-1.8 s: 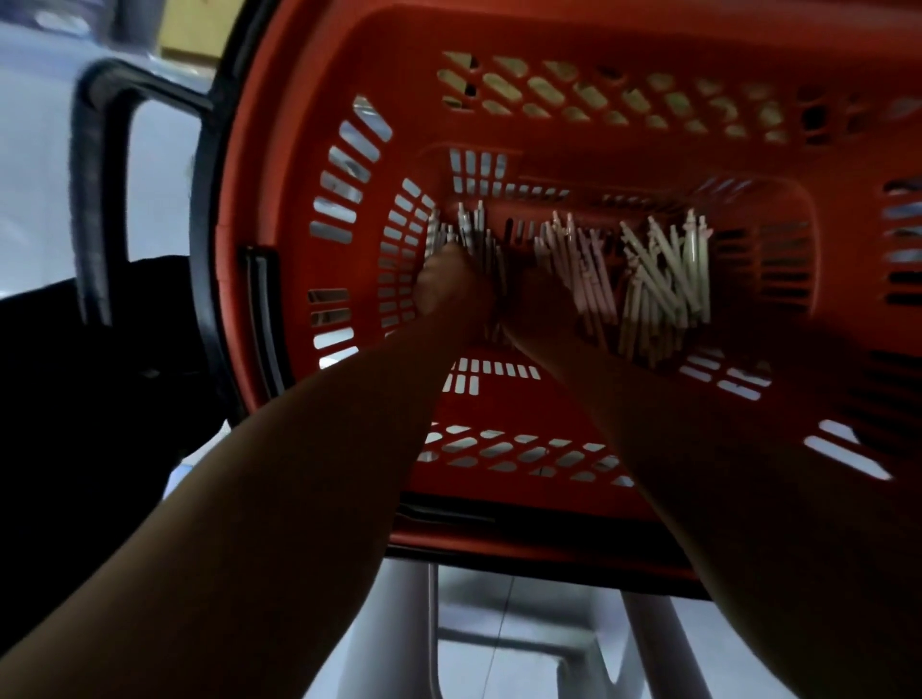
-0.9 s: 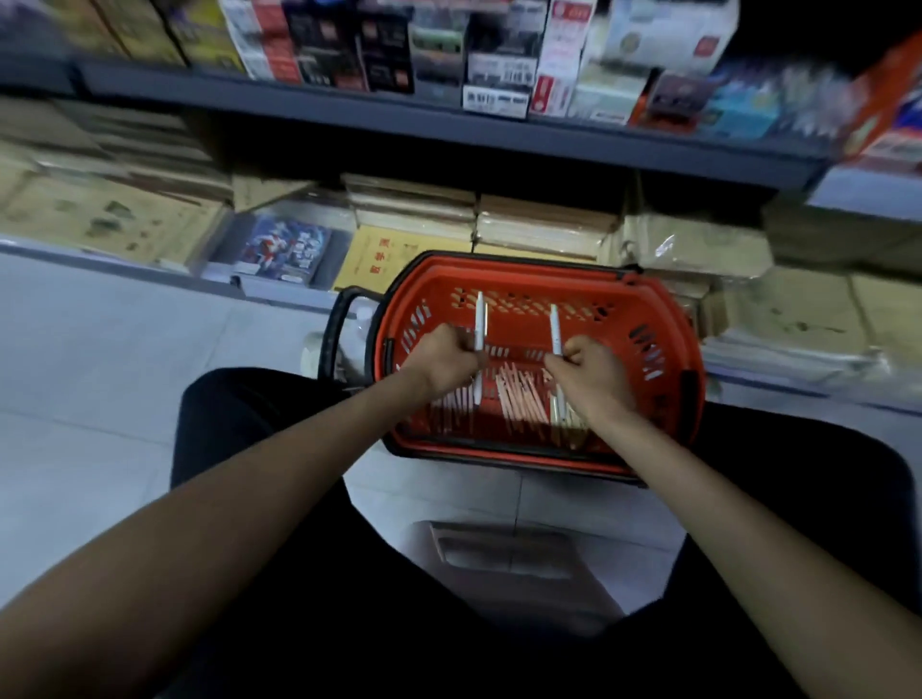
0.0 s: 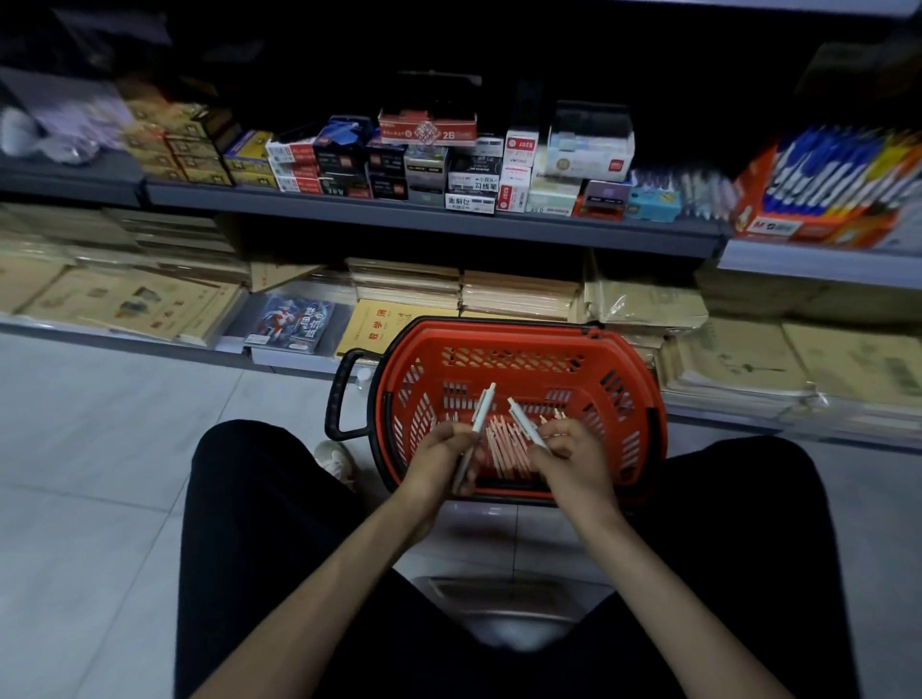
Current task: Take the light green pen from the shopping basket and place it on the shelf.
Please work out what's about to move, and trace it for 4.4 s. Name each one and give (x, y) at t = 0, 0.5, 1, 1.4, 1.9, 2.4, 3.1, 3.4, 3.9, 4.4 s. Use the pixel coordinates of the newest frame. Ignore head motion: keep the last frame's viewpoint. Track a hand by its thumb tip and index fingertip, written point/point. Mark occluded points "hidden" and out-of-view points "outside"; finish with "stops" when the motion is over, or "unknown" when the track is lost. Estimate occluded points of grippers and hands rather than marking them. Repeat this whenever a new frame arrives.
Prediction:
pale green click pen: (474, 437) (468, 433) (476, 416) (442, 382) (369, 132) outside outside outside outside outside
pale green click pen: (536, 437) (532, 433) (539, 399) (506, 330) (440, 5) outside outside outside outside outside
left hand: (471, 439)/(477, 440) (459, 435)/(483, 438) (482, 429)/(480, 415) (444, 390)/(444, 378) (369, 134)/(367, 139) outside outside outside outside outside
right hand: (530, 450)/(536, 437) (535, 439)/(524, 448) (480, 395)/(494, 382) (442, 339)/(454, 328) (346, 52)/(363, 33) outside outside outside outside outside

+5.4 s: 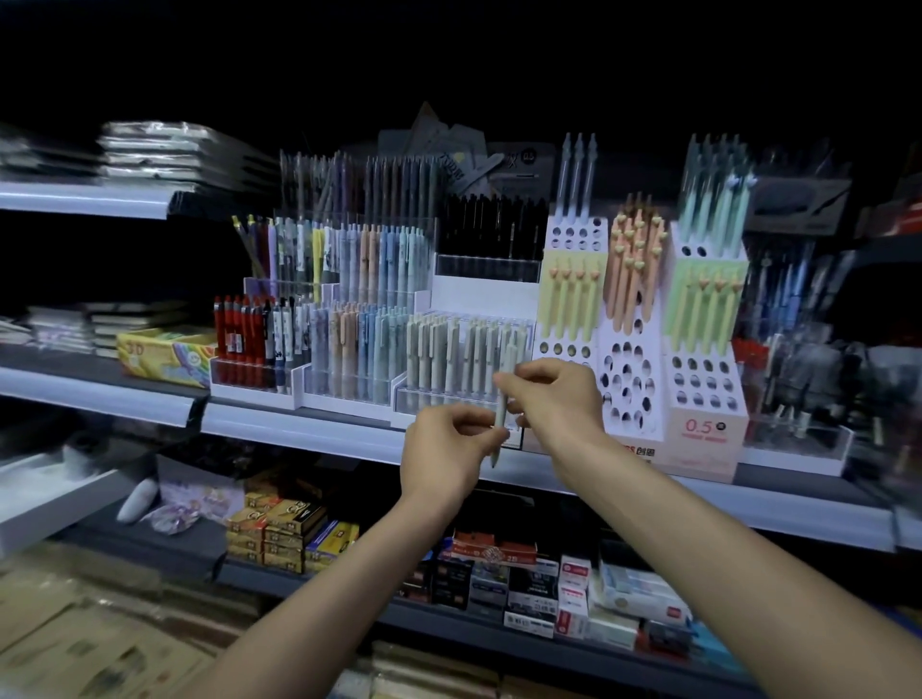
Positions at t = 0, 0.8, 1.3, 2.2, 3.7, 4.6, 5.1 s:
pale green click pen: (503, 399) (468, 339) (463, 358) (459, 355) (461, 355) hidden hidden
left hand: (505, 428)/(497, 426) (470, 349)/(464, 358) (461, 375)/(454, 391) (459, 375)/(451, 388) (458, 373)/(453, 390) (451, 388)/(431, 358) (517, 441)/(463, 364)
right hand: (492, 371)/(504, 371) (460, 314)/(472, 313) (461, 337)/(468, 326) (463, 318)/(462, 326) (473, 324)/(475, 333) (479, 346)/(503, 313) (546, 442)/(589, 344)

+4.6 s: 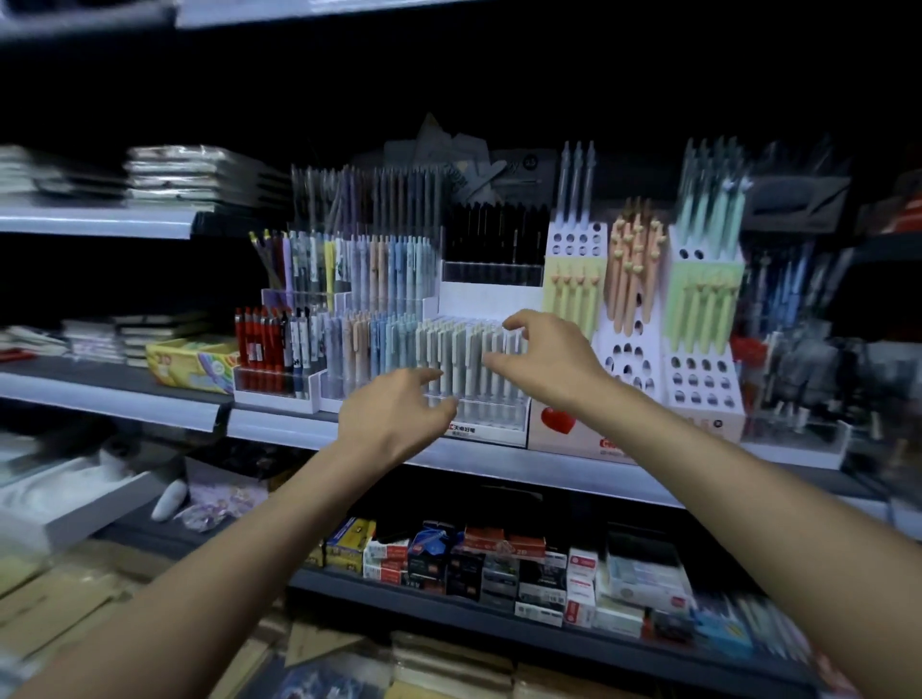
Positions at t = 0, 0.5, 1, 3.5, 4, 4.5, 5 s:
left hand: (458, 393)/(439, 363) (516, 445)/(468, 371) (672, 537)/(612, 450) unknown
right hand: (483, 353)/(506, 319) (544, 445)/(586, 351) (732, 561)/(749, 430) unknown

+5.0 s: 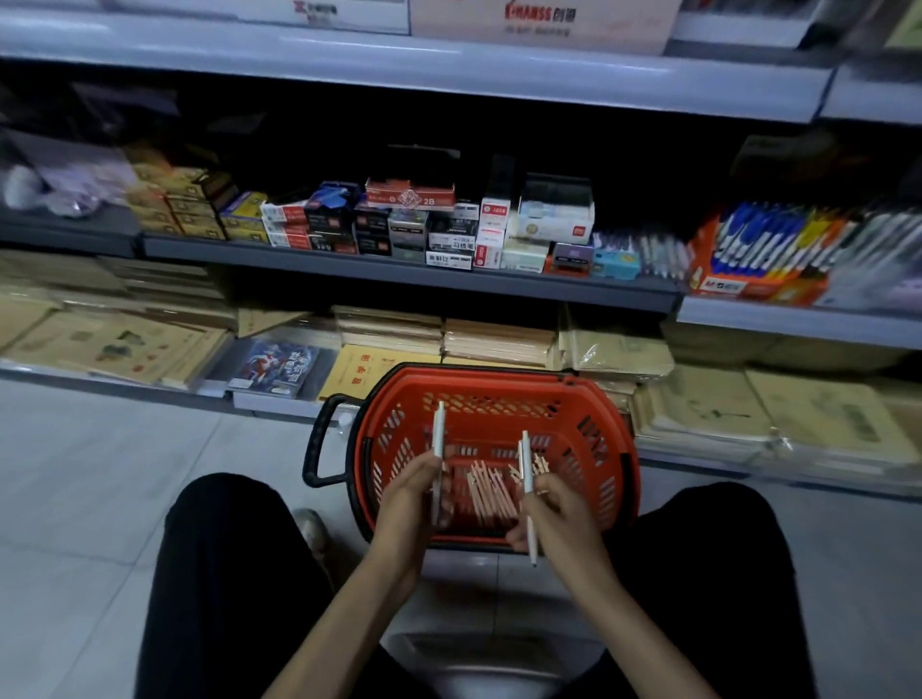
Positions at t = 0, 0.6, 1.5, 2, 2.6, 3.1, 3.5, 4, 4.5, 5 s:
pale green click pen: (438, 461) (451, 468) (437, 413) (353, 199) outside outside outside outside outside hidden
pale green click pen: (529, 497) (514, 470) (496, 379) (423, 118) outside outside outside outside outside outside
left hand: (442, 461)/(460, 461) (448, 479)/(465, 479) (431, 424)/(444, 430) (353, 206)/(359, 206) outside outside outside outside outside outside
right hand: (526, 497)/(521, 506) (513, 468)/(506, 475) (440, 371)/(449, 357) (346, 129)/(355, 116) outside outside outside outside outside outside

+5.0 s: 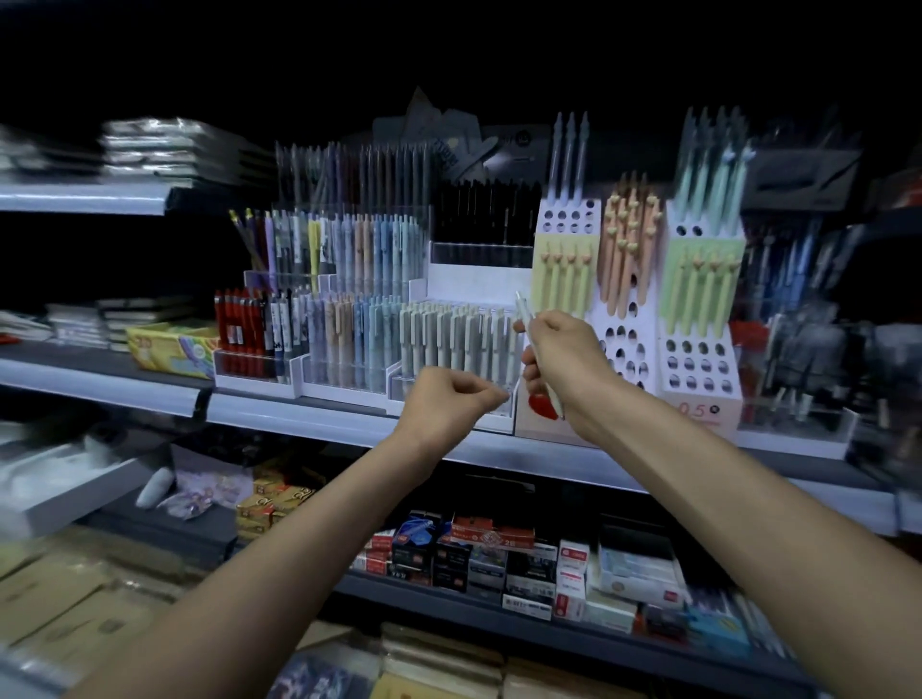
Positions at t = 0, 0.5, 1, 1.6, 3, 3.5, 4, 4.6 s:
pale green click pen: (540, 356) (515, 389) (510, 376) (489, 326) (481, 344) (480, 347) hidden hidden
left hand: (504, 392)/(502, 401) (528, 396)/(518, 408) (506, 392)/(512, 388) (482, 347)/(486, 356) (482, 354)/(476, 369) (482, 367)/(472, 383) (496, 400)/(482, 396) (537, 558)/(497, 442)
right hand: (538, 331)/(514, 337) (512, 353)/(512, 344) (508, 328)/(512, 314) (490, 299)/(490, 287) (472, 308)/(483, 312) (473, 312)/(484, 316) (519, 319)/(523, 318) (572, 559)/(610, 428)

